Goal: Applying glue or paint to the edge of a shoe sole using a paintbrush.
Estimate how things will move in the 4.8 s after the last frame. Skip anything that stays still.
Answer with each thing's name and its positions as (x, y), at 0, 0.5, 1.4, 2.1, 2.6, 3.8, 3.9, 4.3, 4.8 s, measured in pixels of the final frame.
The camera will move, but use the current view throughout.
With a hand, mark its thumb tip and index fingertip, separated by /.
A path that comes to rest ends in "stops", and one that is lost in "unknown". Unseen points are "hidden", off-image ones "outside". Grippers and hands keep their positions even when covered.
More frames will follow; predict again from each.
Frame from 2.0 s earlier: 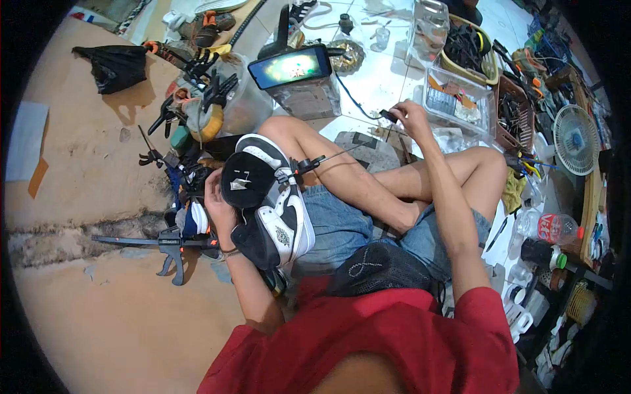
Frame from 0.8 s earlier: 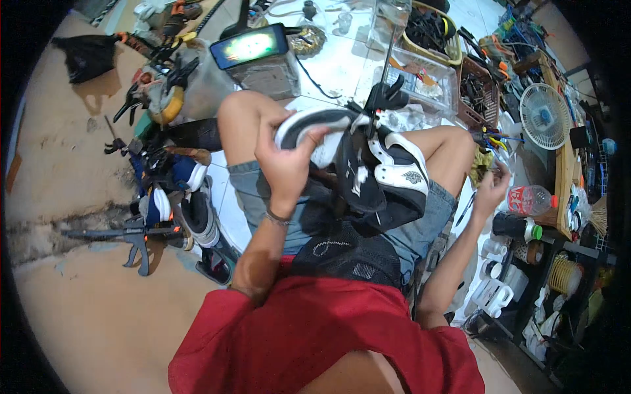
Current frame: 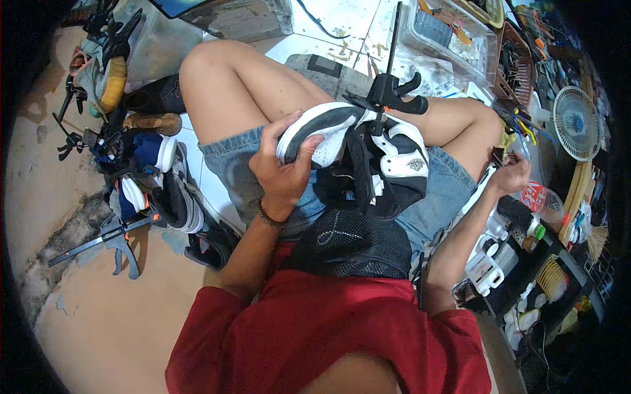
black and white high-top sneaker with bar clamp: (363, 158) (351, 161) (366, 162) (389, 172) (394, 170) (396, 169) (396, 168) (395, 163) (370, 158)
large black binder clip: (499, 157) (348, 126) (359, 121) (399, 115) (403, 108) (402, 108) (402, 107) (402, 100) (359, 118)
left hand: (318, 133)/(293, 114) (343, 152)/(313, 126) (369, 172)/(329, 152) (376, 186)/(353, 146) (395, 192)/(363, 138) (395, 191)/(368, 136) (396, 187)/(369, 135) (389, 180)/(359, 132) (341, 186)/(306, 150)
right hand: (528, 160)/(518, 154) (365, 115)/(377, 118) (373, 67)/(371, 91) (526, 90)/(437, 89) (512, 57)/(434, 74) (525, 78)/(428, 82) (527, 78)/(431, 81) (516, 50)/(435, 66) (555, 261)/(526, 160)

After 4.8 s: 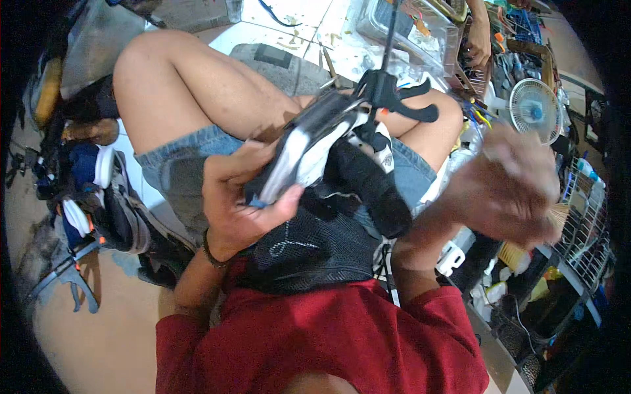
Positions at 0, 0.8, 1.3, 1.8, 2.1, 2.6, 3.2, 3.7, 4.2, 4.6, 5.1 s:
black and white high-top sneaker with bar clamp: (330, 158) (336, 207) (397, 257) (404, 348) (416, 337) (398, 316) (405, 322) (340, 183) (341, 201) (365, 211) (345, 208)
large black binder clip: (315, 113) (175, 242) (193, 314) outside outside (192, 369) (197, 377) (208, 83) (293, 100) (371, 140) (446, 128)
left hand: (297, 192)/(257, 154) (132, 211)/(142, 196) (157, 347)/(132, 290) (166, 366)/(141, 324) (163, 353)/(133, 289) (165, 321)/(134, 259) (175, 341)/(139, 272) (197, 171)/(158, 136) (304, 245)/(248, 214) (332, 189)/(307, 168) (309, 176)/(281, 150)
right hand: (536, 250)/(505, 156) (480, 208)/(425, 166) (496, 292)/(478, 223) (475, 331)/(491, 305) (480, 318)/(496, 303) (469, 285)/(488, 299) (474, 290)/(494, 297) (469, 134)/(426, 121) (425, 135)/(393, 140) (523, 205)/(508, 162) (442, 175)/(438, 146)

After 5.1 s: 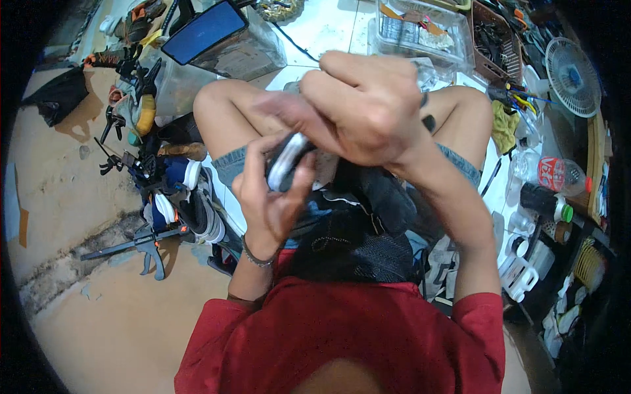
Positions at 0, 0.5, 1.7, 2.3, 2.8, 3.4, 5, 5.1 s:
black and white high-top sneaker with bar clamp: (340, 182) (319, 168) (334, 177) (330, 184) (338, 179) (341, 182) (365, 201) (366, 200)
large black binder clip: (424, 98) (486, 93) (475, 176) (326, 142) (320, 133) (319, 133) (372, 148) (373, 147)
left hand: (306, 156)/(279, 137) (289, 168)/(255, 141) (304, 174)/(280, 151) (319, 172)/(301, 149) (325, 170)/(309, 145) (330, 175)/(311, 154) (366, 221)/(339, 174) (365, 220)/(340, 172)
right hand: (265, 97)/(300, 89) (465, 86)/(472, 82) (502, 230)/(501, 154) (356, 122)/(358, 123) (370, 60)/(356, 110) (381, 36)/(356, 103) (483, 78)/(405, 118) (480, 75)/(405, 117)

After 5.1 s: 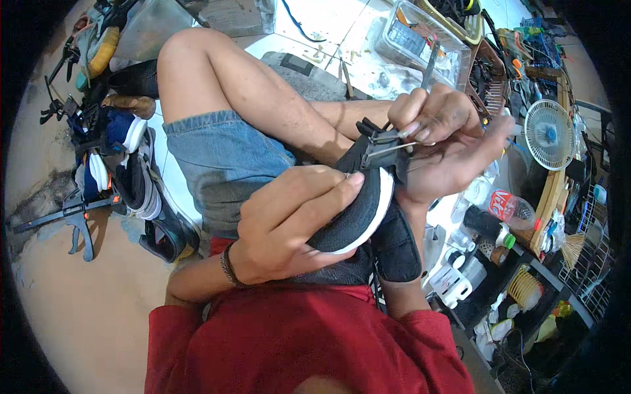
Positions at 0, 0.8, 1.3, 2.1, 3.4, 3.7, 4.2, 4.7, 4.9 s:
black and white high-top sneaker with bar clamp: (367, 210) (384, 158) (406, 159) (383, 258) (402, 160) (397, 211) (396, 251) (392, 223) (351, 220)
large black binder clip: (386, 155) (423, 112) (490, 126) (452, 251) hidden hidden hidden hidden hidden
left hand: (352, 227)/(356, 177) (365, 164)/(345, 102) (369, 69)/(388, 36) (400, 235)/(392, 174) (325, 183)/(333, 92) (338, 221)/(320, 132) (315, 208)/(306, 159) (305, 187)/(329, 146) (253, 115)/(268, 113)
right hand: (514, 132)/(434, 138) (517, 88)/(454, 93) (535, 151)/(527, 127) (437, 220)/(477, 159) (494, 170)/(500, 158) (502, 198)/(509, 182) (491, 228)/(516, 205) (422, 259)/(430, 203) (425, 216)/(426, 188)

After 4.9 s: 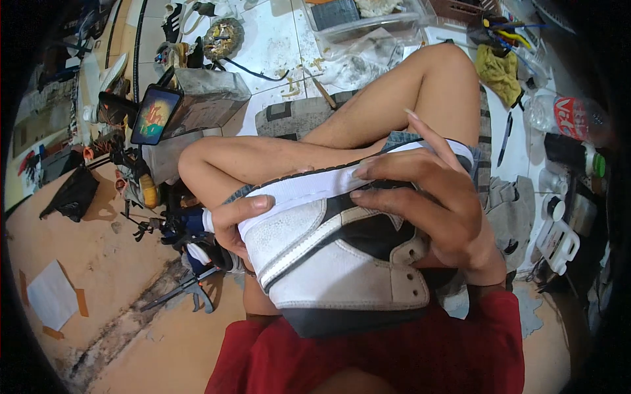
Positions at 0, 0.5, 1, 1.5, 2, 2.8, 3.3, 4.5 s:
black and white high-top sneaker with bar clamp: (340, 246) (399, 167) (373, 168) (398, 145) (397, 144) (397, 130) (330, 130) (229, 186)
wooden-handled paintbrush: (321, 91) (321, 91) (321, 91) (321, 91) (321, 91) (321, 91) (321, 91) (327, 73)
left hand: (245, 193)/(269, 175) (302, 154)/(381, 116) (190, 156)/(239, 135) (273, 187)/(265, 141) (337, 155)/(332, 135) (317, 138)/(312, 111) (239, 161)/(235, 125) (115, 242)/(117, 240)
right hand: (383, 232)/(370, 201) (402, 199)/(406, 160) (412, 195)/(410, 144) (399, 177)/(395, 148) (399, 182)/(391, 162) (400, 178)/(400, 135) (439, 104)/(424, 82) (327, 77)/(332, 72)

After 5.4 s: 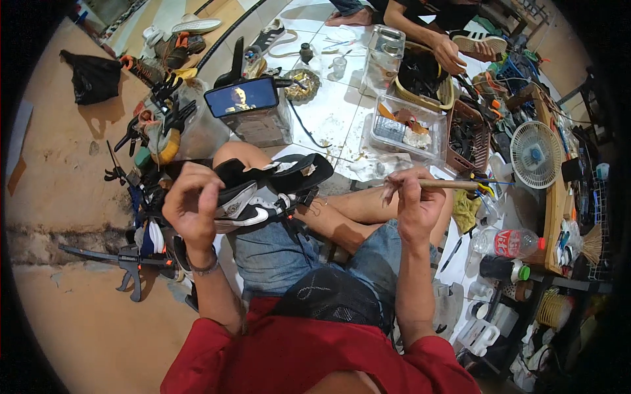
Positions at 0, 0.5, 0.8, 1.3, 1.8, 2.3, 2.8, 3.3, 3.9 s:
black and white high-top sneaker with bar clamp: (261, 192) (261, 192) (261, 192) (261, 192) (270, 223) (260, 257) (258, 272) (249, 278) (247, 283)
large black binder clip: (307, 197) (307, 197) (307, 197) (307, 197) (317, 223) hidden hidden hidden hidden
wooden-handled paintbrush: (434, 183) (385, 238) (364, 232) (321, 218) (345, 74) (338, 99) (359, 87) (346, 86) (339, 90)
small clear glass: (337, 68) (337, 68) (337, 68) (337, 68) (337, 68) (336, 95) stops
left hand: (219, 185)/(220, 185) (326, 246)/(334, 251) (320, 260)/(326, 260) (298, 256)/(289, 251) (202, 250)/(209, 235) (214, 224)/(225, 216) (218, 220)/(229, 215) (219, 208)/(231, 205) (221, 202)/(232, 201)
right hand: (406, 178)/(391, 179) (345, 242)/(344, 239) (334, 248)/(334, 247) (302, 244)/(304, 239) (337, 67)/(342, 66) (331, 101)/(339, 87) (341, 87)/(349, 82) (340, 92)/(345, 89) (336, 97)/(340, 93)

